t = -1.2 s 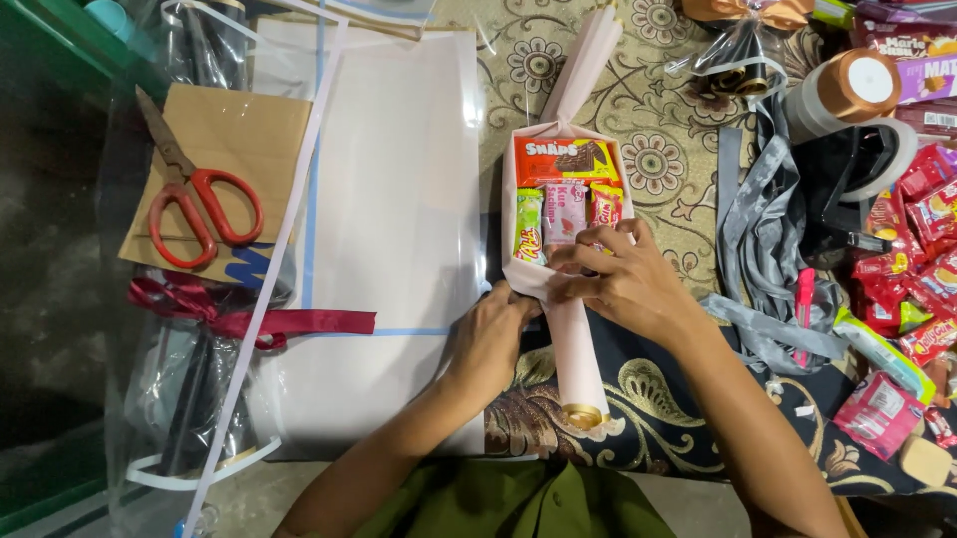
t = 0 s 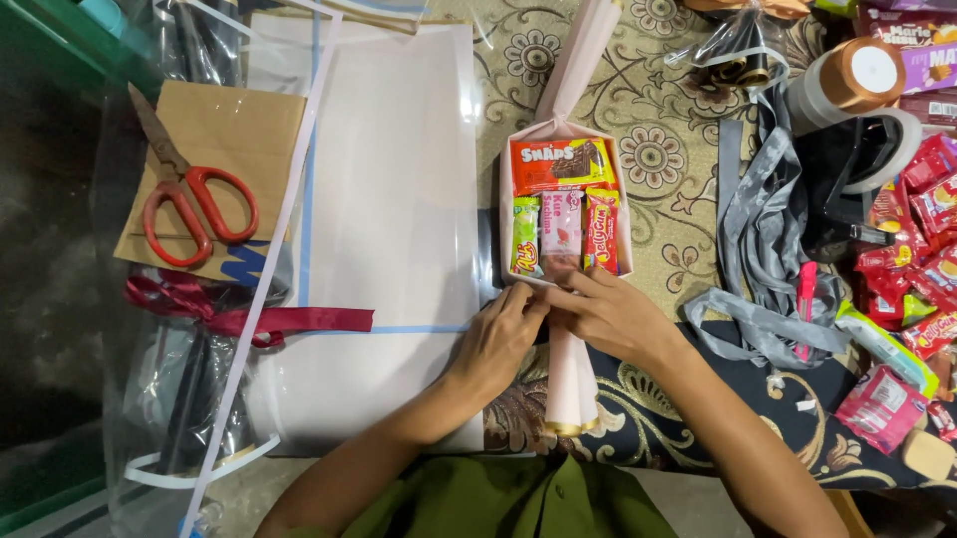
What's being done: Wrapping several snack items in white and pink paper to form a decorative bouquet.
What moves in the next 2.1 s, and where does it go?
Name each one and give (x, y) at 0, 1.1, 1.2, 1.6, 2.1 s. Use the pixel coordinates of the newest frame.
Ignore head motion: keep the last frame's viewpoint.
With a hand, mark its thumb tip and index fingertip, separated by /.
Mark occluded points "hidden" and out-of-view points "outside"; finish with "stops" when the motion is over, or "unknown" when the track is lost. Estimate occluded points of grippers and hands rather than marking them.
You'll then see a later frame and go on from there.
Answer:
left hand: (531, 314)/(543, 308) (543, 301)/(541, 302) (541, 303)/(542, 306) (544, 296)/(549, 293) (547, 296)/(555, 290)
right hand: (562, 308)/(568, 316) (579, 320)/(577, 318) (567, 314)/(564, 313) (553, 318)/(552, 311) (562, 305)/(558, 304)

